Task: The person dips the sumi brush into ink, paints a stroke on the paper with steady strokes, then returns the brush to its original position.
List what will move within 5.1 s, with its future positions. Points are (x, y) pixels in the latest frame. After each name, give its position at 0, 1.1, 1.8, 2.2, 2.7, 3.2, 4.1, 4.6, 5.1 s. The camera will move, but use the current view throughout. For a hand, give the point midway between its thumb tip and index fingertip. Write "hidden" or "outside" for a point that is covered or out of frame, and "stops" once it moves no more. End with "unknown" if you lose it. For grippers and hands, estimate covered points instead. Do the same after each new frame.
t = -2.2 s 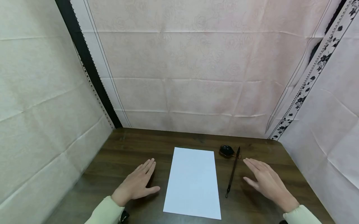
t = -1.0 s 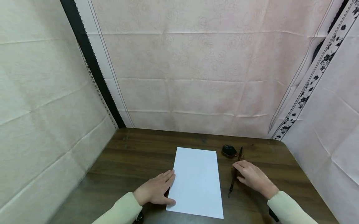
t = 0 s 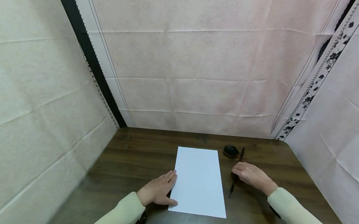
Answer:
dark sumi brush: (237, 170) (237, 167) (242, 153) (242, 150) (242, 144) (245, 136) stops
right hand: (234, 172) (236, 168) (237, 156) (238, 152) (239, 145) (242, 136) (246, 134) (244, 137) (243, 136)

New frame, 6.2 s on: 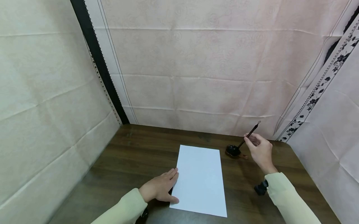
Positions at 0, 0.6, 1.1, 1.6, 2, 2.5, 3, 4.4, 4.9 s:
right hand: (244, 136) (244, 135) (247, 133) (250, 133) (250, 134) (251, 134) (249, 133) stops

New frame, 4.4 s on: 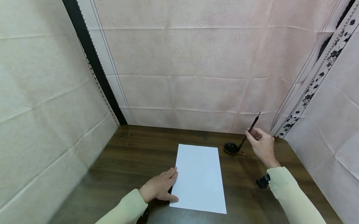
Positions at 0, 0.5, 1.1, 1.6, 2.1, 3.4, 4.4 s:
dark sumi brush: (248, 133) (249, 131) (251, 131) (250, 124) (240, 123) (201, 140) (198, 153)
right hand: (246, 131) (247, 129) (249, 128) (248, 121) (238, 121) (198, 139) (195, 151)

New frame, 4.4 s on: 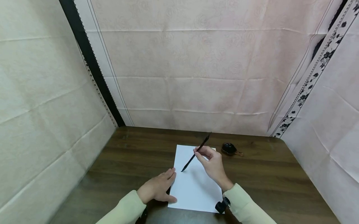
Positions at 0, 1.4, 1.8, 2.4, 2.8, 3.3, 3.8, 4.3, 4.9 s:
dark sumi brush: (196, 154) (207, 155) (212, 154) (218, 154) (221, 154) (227, 147) (234, 140) (237, 145) (236, 156)
right hand: (193, 152) (205, 152) (210, 152) (215, 152) (218, 152) (224, 147) (231, 142) (233, 147) (235, 160)

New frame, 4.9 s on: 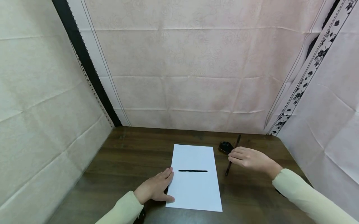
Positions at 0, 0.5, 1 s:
dark sumi brush: (233, 155) (234, 159) (234, 164)
right hand: (232, 158) (231, 162) (231, 167)

